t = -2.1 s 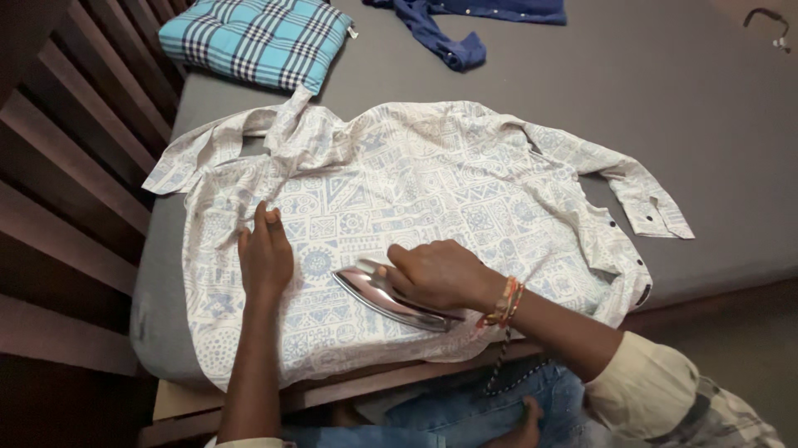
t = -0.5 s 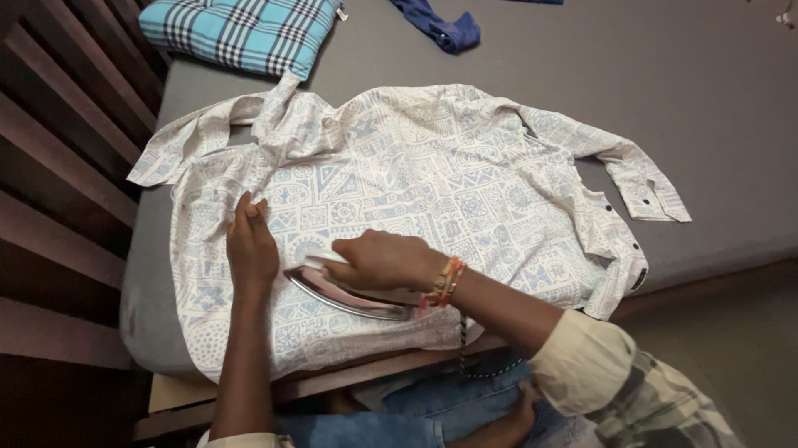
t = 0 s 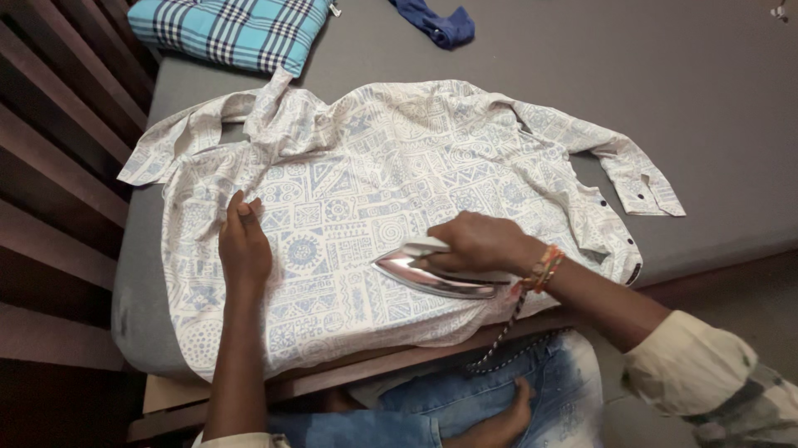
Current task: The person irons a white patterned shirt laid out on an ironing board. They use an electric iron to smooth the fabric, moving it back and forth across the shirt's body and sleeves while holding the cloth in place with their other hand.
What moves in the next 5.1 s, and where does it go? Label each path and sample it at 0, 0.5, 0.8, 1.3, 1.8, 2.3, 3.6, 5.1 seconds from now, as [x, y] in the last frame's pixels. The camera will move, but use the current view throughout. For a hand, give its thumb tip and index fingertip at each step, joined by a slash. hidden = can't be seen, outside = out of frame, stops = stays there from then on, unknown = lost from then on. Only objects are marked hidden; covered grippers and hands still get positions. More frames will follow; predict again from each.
electric iron: [439, 271] [491, 257] [473, 264] [367, 311] [356, 310] [446, 240] [406, 287] [415, 191]
right hand: [421, 264]/[438, 258] [479, 245]/[489, 237] [459, 258]/[466, 253] [352, 309]/[370, 298] [343, 299]/[360, 293] [427, 220]/[451, 227] [389, 283]/[404, 284] [403, 169]/[424, 169]

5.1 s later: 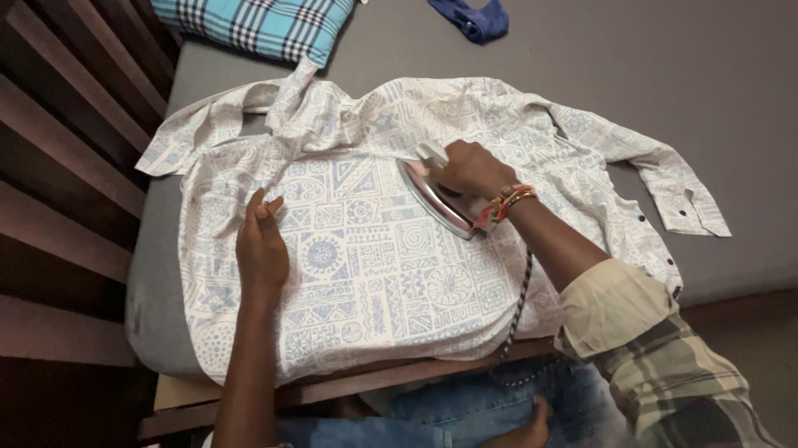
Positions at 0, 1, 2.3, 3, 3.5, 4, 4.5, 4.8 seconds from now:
electric iron: [441, 197] [460, 229] [334, 270] [319, 229] [353, 204] [404, 183] [443, 178] [449, 178]
left hand: [261, 205]/[263, 189] [305, 220]/[292, 203] [262, 214]/[251, 191] [278, 222]/[267, 197] [288, 223]/[285, 210] stops
right hand: [430, 173]/[452, 173] [445, 213]/[462, 215] [302, 231]/[340, 241] [283, 187]/[317, 192] [321, 154]/[350, 169] [390, 132]/[416, 146] [433, 127]/[455, 142] [438, 128]/[461, 143]

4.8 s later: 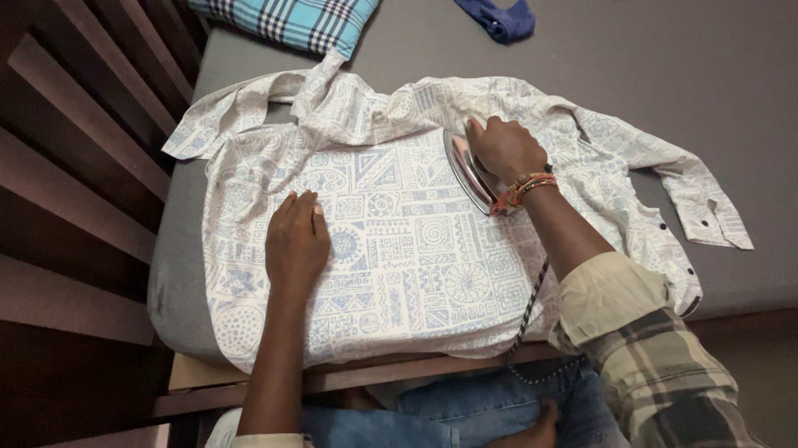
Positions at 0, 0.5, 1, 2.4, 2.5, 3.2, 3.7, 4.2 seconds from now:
electric iron: [476, 172] [479, 199] [495, 245] [380, 309] [373, 305] [353, 237] [402, 217] [510, 211]
right hand: [470, 122]/[490, 138] [468, 152]/[486, 170] [475, 210]/[497, 218] [355, 259]/[372, 291] [342, 248]/[359, 284] [329, 172]/[332, 204] [392, 154]/[386, 186] [513, 151]/[502, 181]

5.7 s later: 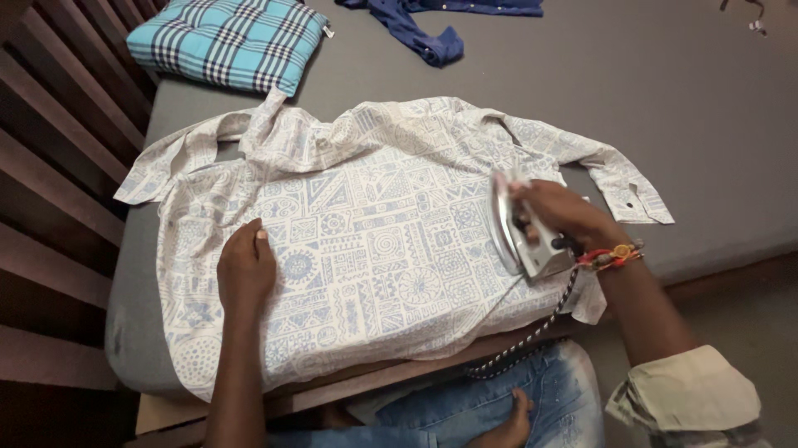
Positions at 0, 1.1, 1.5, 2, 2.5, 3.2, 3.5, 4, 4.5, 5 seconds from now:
electric iron: [527, 230] [361, 259] [319, 260] [310, 260] [313, 263] [371, 260] [394, 289] [431, 291] [474, 251] [502, 268]
left hand: [260, 232]/[257, 220] [262, 233]/[259, 219] [250, 227]/[251, 219] [235, 226]/[245, 219] [306, 234]/[294, 224] [406, 250]/[373, 237] [427, 274]/[391, 266] [473, 271]/[436, 270] [518, 231]/[489, 229] [546, 253]/[520, 245]
right hand: [514, 184]/[513, 210] [328, 219]/[343, 234] [324, 206]/[313, 221] [453, 235]/[466, 222] [557, 273]/[587, 249] [529, 224]/[538, 206] [548, 221]/[544, 213] [567, 218]/[559, 215] [579, 216]/[568, 213] [595, 213]/[572, 214]

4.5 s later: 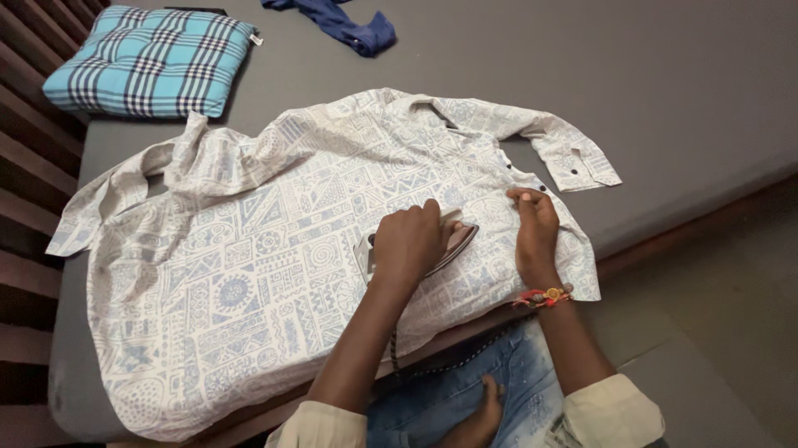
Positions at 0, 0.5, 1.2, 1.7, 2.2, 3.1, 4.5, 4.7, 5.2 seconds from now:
electric iron: [421, 249] [452, 263] [443, 219] [362, 190] [320, 187] [339, 235] [257, 321] [228, 318] [205, 314]
left hand: [457, 223]/[428, 225] [489, 243]/[462, 238] [485, 198]/[455, 196] [382, 158]/[363, 164] [339, 145]/[315, 153] [373, 204]/[337, 221] [279, 285]/[243, 310] [244, 278]/[209, 317] [217, 266]/[183, 303]
right hand: [525, 196]/[516, 195] [541, 191]/[518, 195] [526, 193]/[515, 196] [471, 218]/[485, 203] [466, 221]/[481, 201] [467, 220]/[481, 201] [468, 223]/[482, 206] stops

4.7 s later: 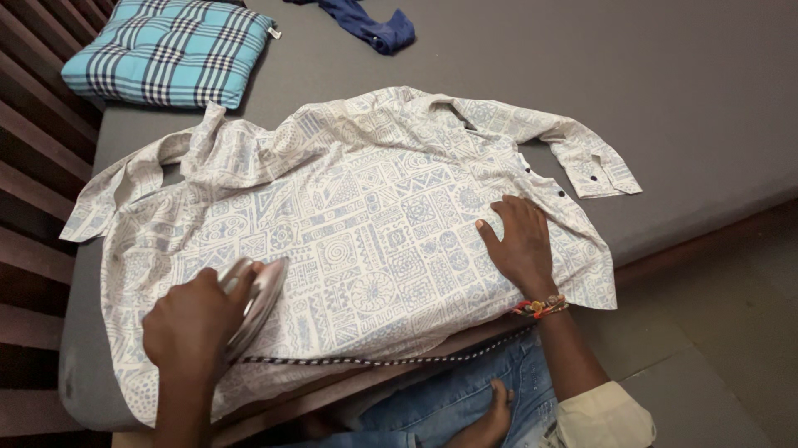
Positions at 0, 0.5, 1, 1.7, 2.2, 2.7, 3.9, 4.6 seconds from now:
electric iron: [237, 311] [214, 306] [317, 325] [309, 264] [265, 238] [261, 240] [381, 250] [474, 297]
left hand: [254, 272]/[219, 310] [227, 259]/[194, 295] [335, 299]/[312, 309] [318, 227]/[299, 233] [270, 192]/[248, 206] [272, 195]/[260, 216] [406, 215]/[387, 231] [517, 277]/[489, 274]
right hand: [481, 225]/[494, 207] [479, 226]/[493, 208] [478, 226]/[492, 208] [479, 224]/[493, 206] [480, 223]/[494, 205] [481, 223]/[495, 205] [485, 222]/[496, 205] [525, 205]/[513, 202]

